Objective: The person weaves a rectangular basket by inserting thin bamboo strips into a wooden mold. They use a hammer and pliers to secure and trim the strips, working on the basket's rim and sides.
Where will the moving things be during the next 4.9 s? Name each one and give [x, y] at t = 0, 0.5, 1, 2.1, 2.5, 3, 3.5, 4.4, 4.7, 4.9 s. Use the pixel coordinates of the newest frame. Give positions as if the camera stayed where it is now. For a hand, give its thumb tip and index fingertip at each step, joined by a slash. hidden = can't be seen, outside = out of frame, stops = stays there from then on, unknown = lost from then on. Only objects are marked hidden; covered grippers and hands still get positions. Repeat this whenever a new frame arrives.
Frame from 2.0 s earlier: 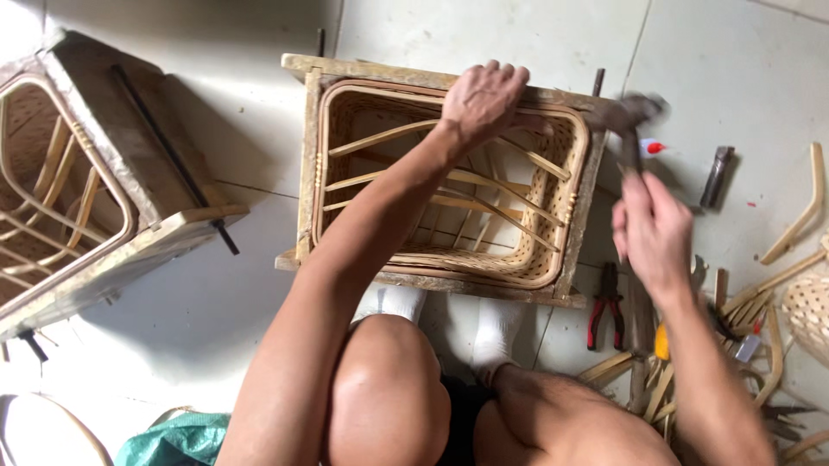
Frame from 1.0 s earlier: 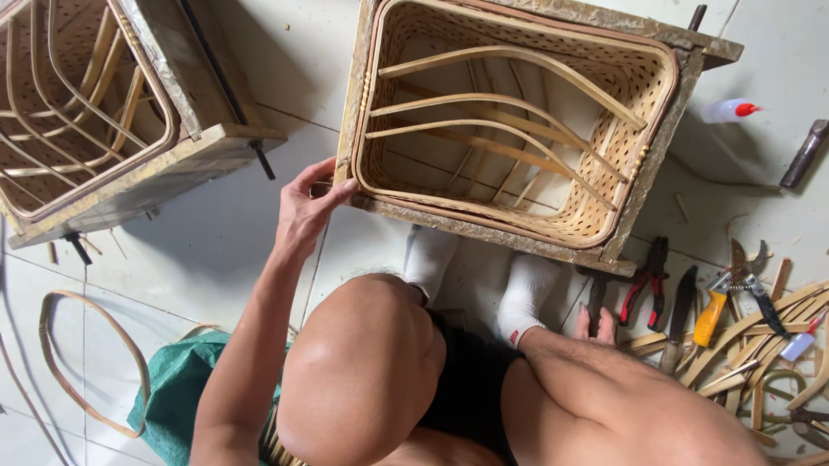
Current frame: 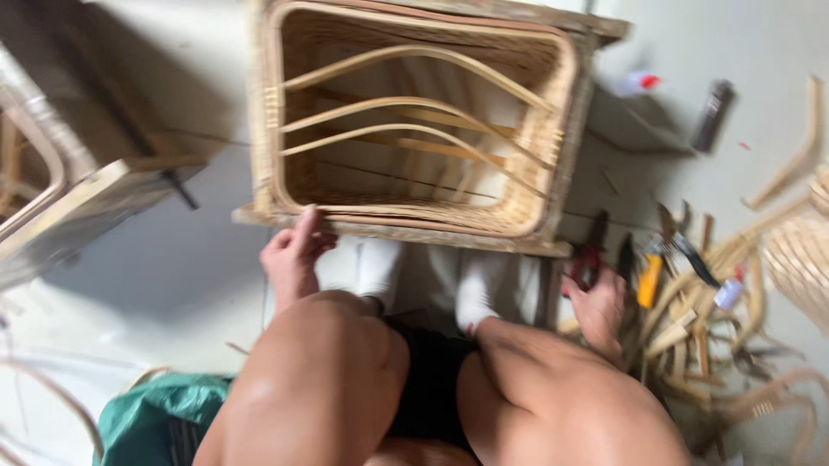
red-handled pliers: [589, 256] [650, 238] [346, 194] [333, 188] [338, 199] [657, 248] [585, 294] [582, 265] stops
curved bamboo strip: hidden hidden hidden hidden hidden hidden hidden [723, 322] [723, 322] [698, 326]
left hand: [308, 215]/[312, 236] [311, 218]/[314, 239] [316, 217]/[310, 243] [310, 213]/[310, 237] [306, 211]/[311, 234] [397, 255]/[408, 199] [408, 248]/[401, 221] [421, 247]/[442, 210] [430, 249]/[450, 212] [432, 250]/[447, 212]
right hand: [565, 281]/[594, 270] [627, 266]/[625, 258] [377, 208]/[358, 181] [343, 212]/[359, 207] [355, 221]/[371, 208] [623, 278]/[623, 278] [568, 308]/[577, 318] [603, 262]/[613, 254] [699, 309]/[701, 307] [660, 320]/[661, 320]

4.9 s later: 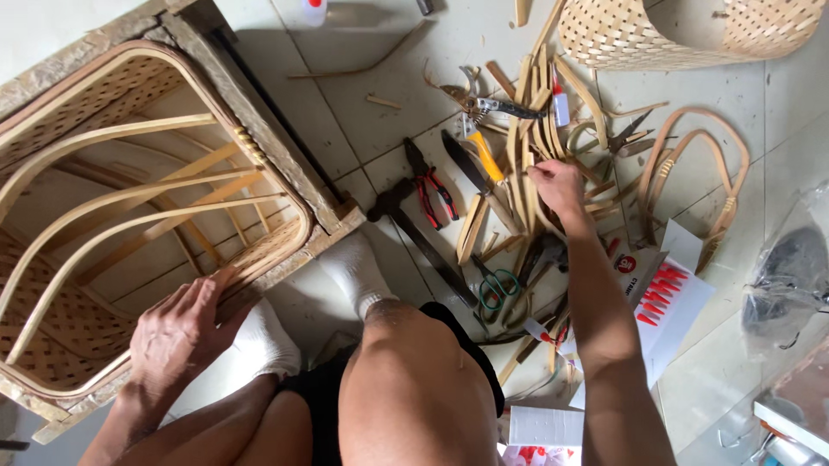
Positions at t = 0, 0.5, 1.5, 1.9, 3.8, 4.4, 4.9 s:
curved bamboo strip: [532, 168] [523, 179] [473, 170] [142, 173] [205, 149] stops
curved bamboo strip: hidden hidden hidden hidden hidden [542, 171] [560, 179]
left hand: [248, 307]/[228, 266] [252, 308]/[228, 272] [261, 318]/[244, 282] [261, 314]/[244, 280] [52, 123]/[2, 91] [217, 338]/[179, 303] [211, 339]/[184, 312]
right hand: [537, 169]/[539, 167] [518, 180]/[523, 175] [486, 169]/[491, 174] [221, 83]/[199, 38] [340, 113]/[332, 76] [525, 189]/[528, 185] [555, 182]/[554, 179]

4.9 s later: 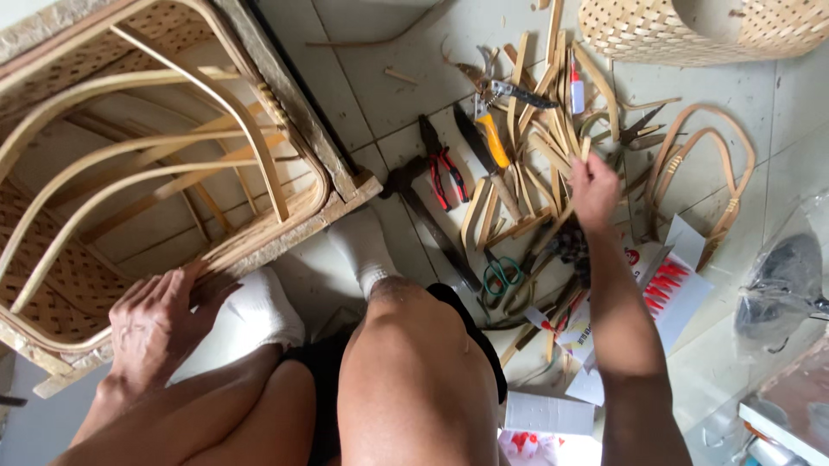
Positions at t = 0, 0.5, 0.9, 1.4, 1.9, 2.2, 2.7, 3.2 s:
curved bamboo strip: [580, 155] [316, 153] [219, 184] [215, 171] [217, 153] [231, 153] [182, 132] [182, 132]
left hand: [228, 293]/[203, 264] [238, 300]/[219, 276] [241, 295]/[221, 270] [238, 298]/[214, 267] unknown
right hand: [575, 158]/[574, 155] [283, 69]/[280, 22] [112, 61]/[88, 28] [134, 76]/[114, 45] [128, 76]/[112, 49] [137, 78]/[127, 57] [163, 121]/[153, 53] [482, 204]/[491, 214]

